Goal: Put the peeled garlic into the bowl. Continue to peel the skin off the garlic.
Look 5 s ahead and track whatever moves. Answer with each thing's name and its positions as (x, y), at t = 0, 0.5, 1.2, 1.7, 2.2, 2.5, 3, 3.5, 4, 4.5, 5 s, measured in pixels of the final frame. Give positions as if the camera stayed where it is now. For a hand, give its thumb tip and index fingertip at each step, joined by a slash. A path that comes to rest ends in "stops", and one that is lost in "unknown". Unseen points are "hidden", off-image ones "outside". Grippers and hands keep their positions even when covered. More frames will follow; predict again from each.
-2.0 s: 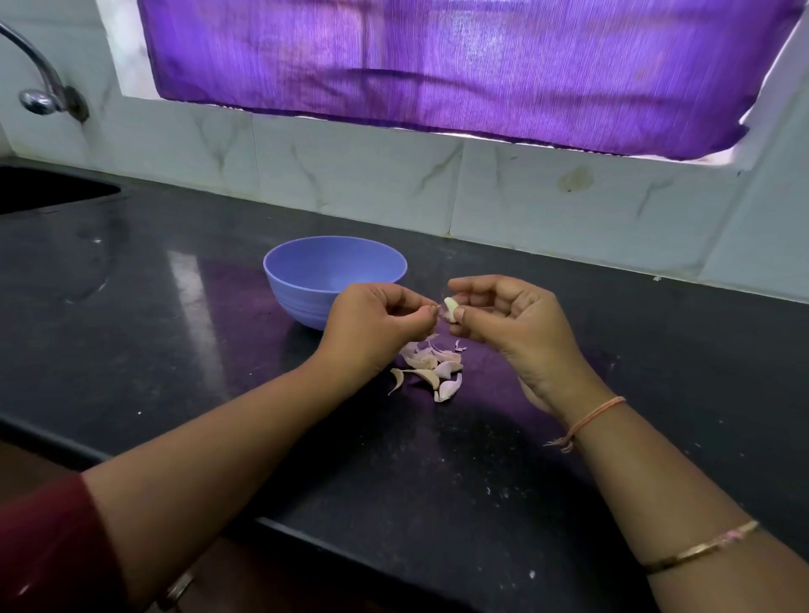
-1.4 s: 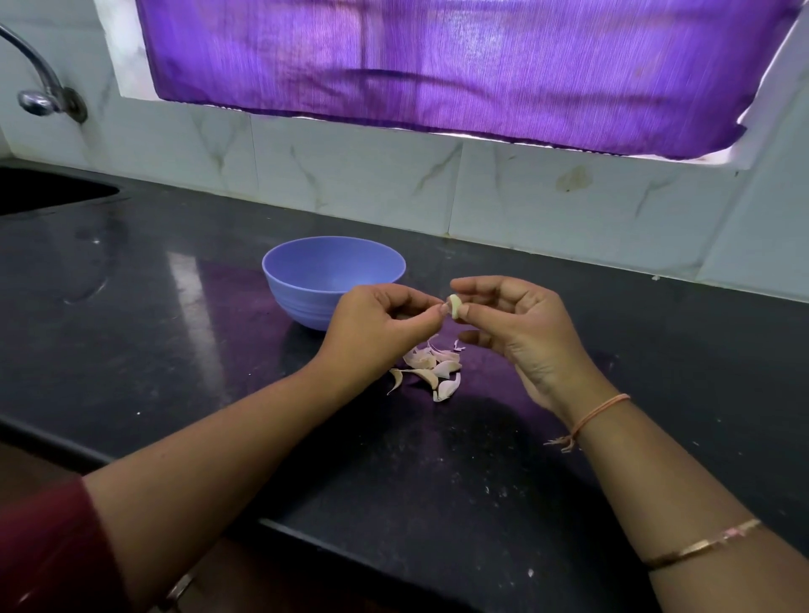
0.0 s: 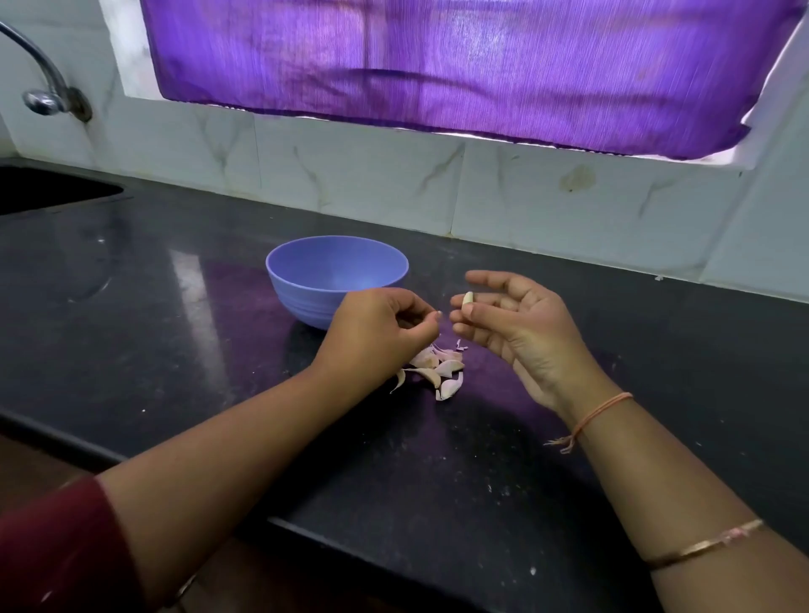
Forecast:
peeled white garlic clove: (468, 301) (412, 252) hidden hidden hidden hidden hidden hidden hidden hidden hidden
small beige garlic clove: (430, 375) (430, 375) (430, 375) (430, 373) (452, 330) (457, 328) (475, 326) (469, 324) (455, 321) (450, 317) (443, 322)
left hand: (435, 312)/(435, 316) (436, 324)/(443, 320) (427, 312)/(435, 302) (409, 320)/(447, 308) (414, 307)/(441, 295) (413, 309)/(442, 298) (413, 307)/(442, 298) (428, 316)/(449, 313) (446, 323)/(456, 317) (444, 315)/(452, 313) (441, 324)/(445, 329)
right hand: (462, 307)/(463, 282) (409, 252)/(416, 251) (451, 308)/(441, 302) (426, 364)/(429, 362) (447, 331)/(449, 330) (476, 331)/(453, 325) (469, 326)/(472, 322) (468, 324)/(467, 323) (459, 320)/(446, 311) (456, 316)/(446, 306) (448, 318)/(443, 324)

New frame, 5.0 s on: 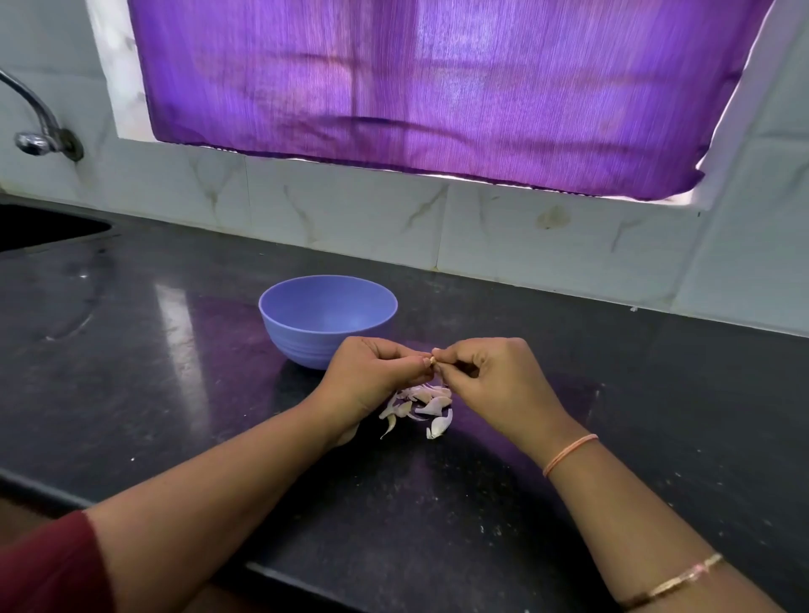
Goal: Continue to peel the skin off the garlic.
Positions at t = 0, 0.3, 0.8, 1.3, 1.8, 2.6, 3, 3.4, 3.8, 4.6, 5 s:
small beige garlic clove: (432, 360) (431, 360) (429, 355) (440, 354) (468, 318) (444, 357) (444, 365) (438, 369) (443, 363) (440, 373) (439, 360)
left hand: (431, 363)/(435, 367) (429, 362)/(432, 371) (422, 356)/(431, 358) (430, 355)/(439, 360) (422, 341)/(430, 345) (433, 358)/(446, 357) (439, 367)/(444, 368) (426, 366)/(438, 367) (434, 361)/(445, 362) (432, 371)/(438, 376) (432, 357)/(444, 354)
right hand: (437, 357)/(433, 362) (434, 358)/(430, 362) (435, 354)/(429, 353) (441, 359)/(440, 357) (472, 315)/(472, 320) (446, 357)/(442, 359) (445, 364)/(445, 369) (438, 370)/(439, 374) (447, 363)/(444, 368) (440, 369)/(441, 376) (443, 359)/(439, 360)

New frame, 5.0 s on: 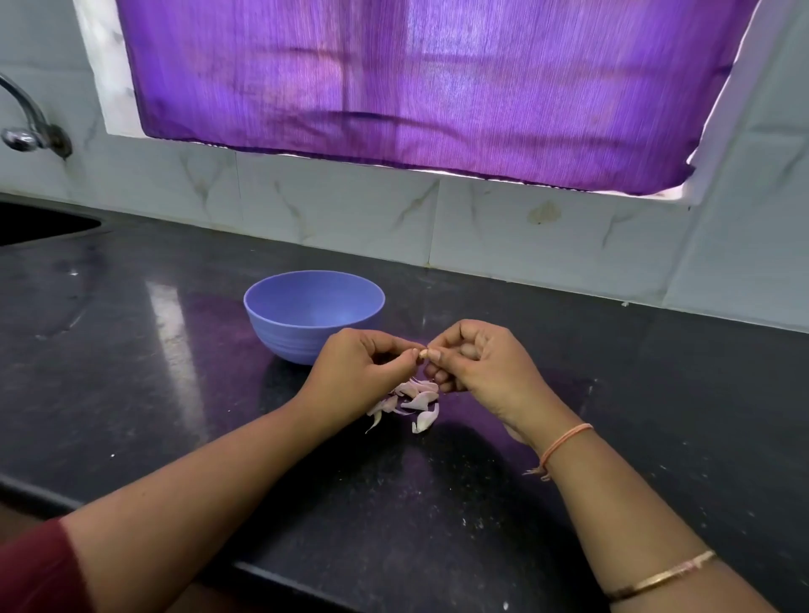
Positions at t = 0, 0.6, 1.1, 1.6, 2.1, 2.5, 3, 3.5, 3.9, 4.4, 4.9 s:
left hand: (417, 351)/(430, 348) (418, 371)/(421, 373) (421, 373)/(409, 389) (407, 344)/(423, 354) (414, 355)/(422, 357) (411, 352)/(417, 357) (404, 350)/(407, 355) (403, 345)/(421, 343) (413, 343)/(416, 350) (411, 353)/(415, 337) (421, 349)/(428, 347)
right hand: (429, 353)/(425, 354) (424, 356)/(428, 365) (421, 362)/(432, 369) (426, 349)/(421, 355) (425, 355)/(427, 360) (428, 351)/(423, 359) (419, 361)/(416, 351) (418, 366)/(420, 353) (418, 362)/(418, 352) (425, 349)/(432, 341) (431, 356)/(428, 350)

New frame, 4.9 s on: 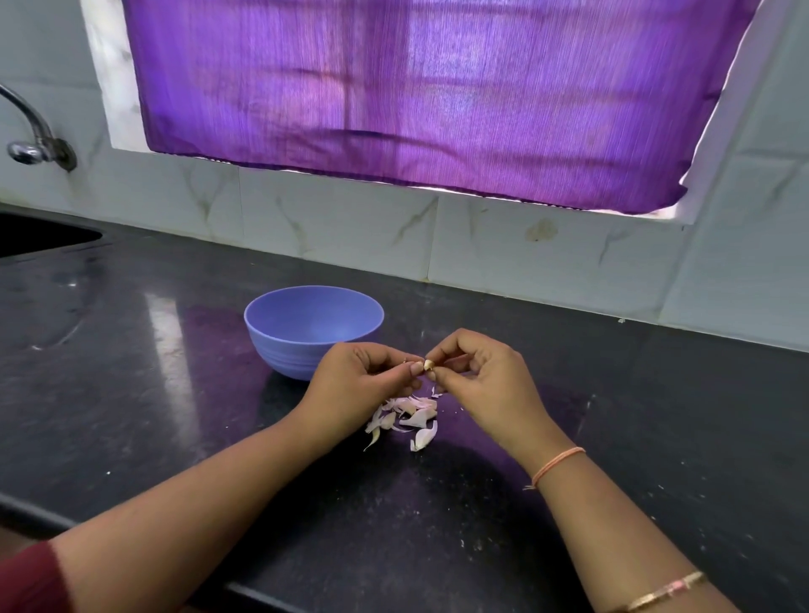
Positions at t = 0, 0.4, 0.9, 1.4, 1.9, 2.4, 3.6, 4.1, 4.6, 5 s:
small beige garlic clove: (429, 365) (426, 368) (422, 365) (426, 363) (420, 365) (431, 346) (437, 348) (429, 357) (424, 362) (418, 359)
left hand: (420, 366)/(427, 365) (420, 369)/(427, 371) (412, 364)/(418, 370) (418, 365)/(427, 365) (411, 363)/(420, 366) (398, 362)/(402, 371) (399, 354)/(394, 374) (419, 360)/(428, 359) (418, 361)/(426, 364) (409, 358)/(418, 364)
right hand: (430, 374)/(427, 367) (428, 376)/(425, 370) (423, 376)/(421, 368) (424, 372)/(423, 364) (416, 374)/(418, 367) (424, 354)/(429, 343) (426, 356)/(439, 350) (424, 362)/(434, 361) (421, 365)/(432, 365) (414, 367)/(429, 364)

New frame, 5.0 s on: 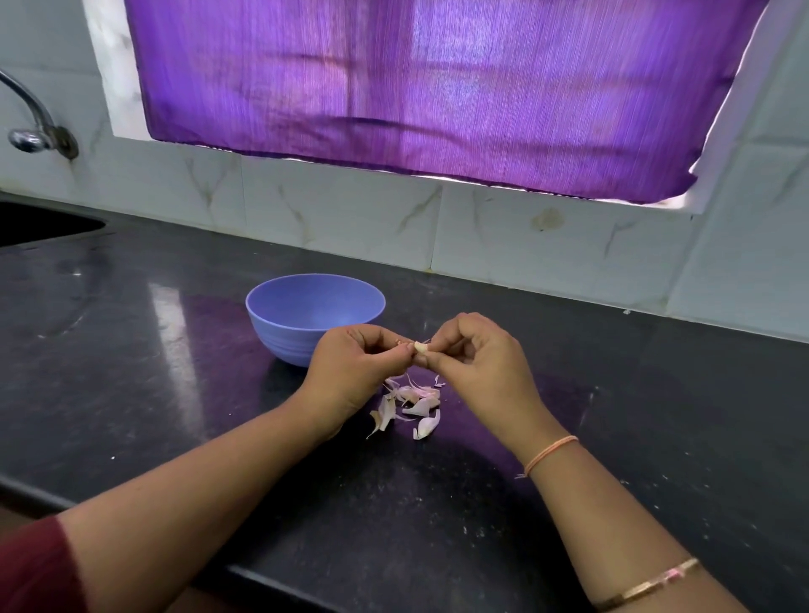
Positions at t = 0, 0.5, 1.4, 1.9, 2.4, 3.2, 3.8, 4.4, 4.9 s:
left hand: (413, 347)/(421, 352) (409, 344)/(414, 351) (413, 349)/(428, 340) (417, 342)/(428, 337) (418, 345)/(429, 339) (421, 346)/(431, 346) (412, 337)/(424, 335) stops
right hand: (417, 356)/(433, 353) (432, 340)/(429, 339) (425, 347)/(428, 334) (424, 356)/(431, 332) (418, 354)/(433, 347) (424, 354)/(430, 350) (421, 348)/(425, 344) (421, 351)/(420, 346) (434, 341)/(422, 333)

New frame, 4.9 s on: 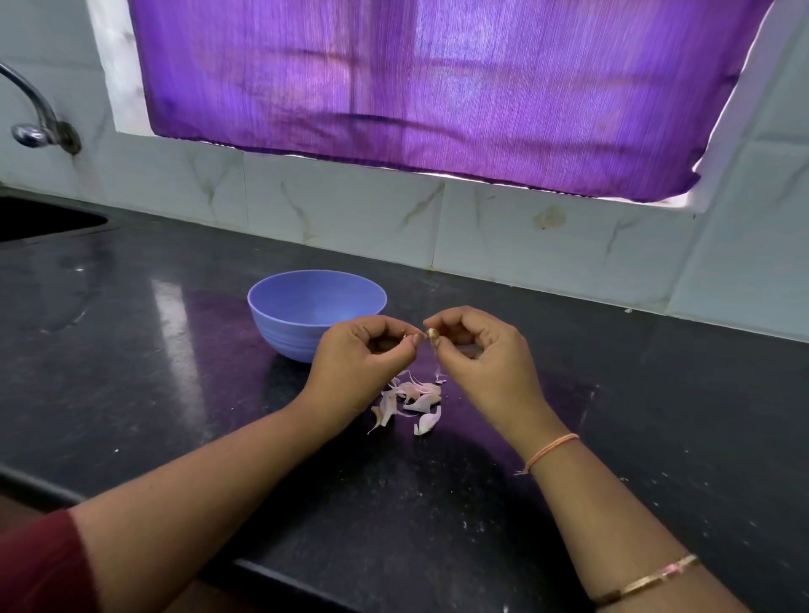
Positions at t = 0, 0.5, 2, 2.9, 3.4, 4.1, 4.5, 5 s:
right hand: (434, 337)/(423, 328) (429, 341)/(421, 331) (422, 345)/(418, 327) (423, 339)/(436, 338) (425, 339)/(438, 343) (427, 339)/(438, 347) (421, 339)/(433, 344) (424, 332)/(421, 328)

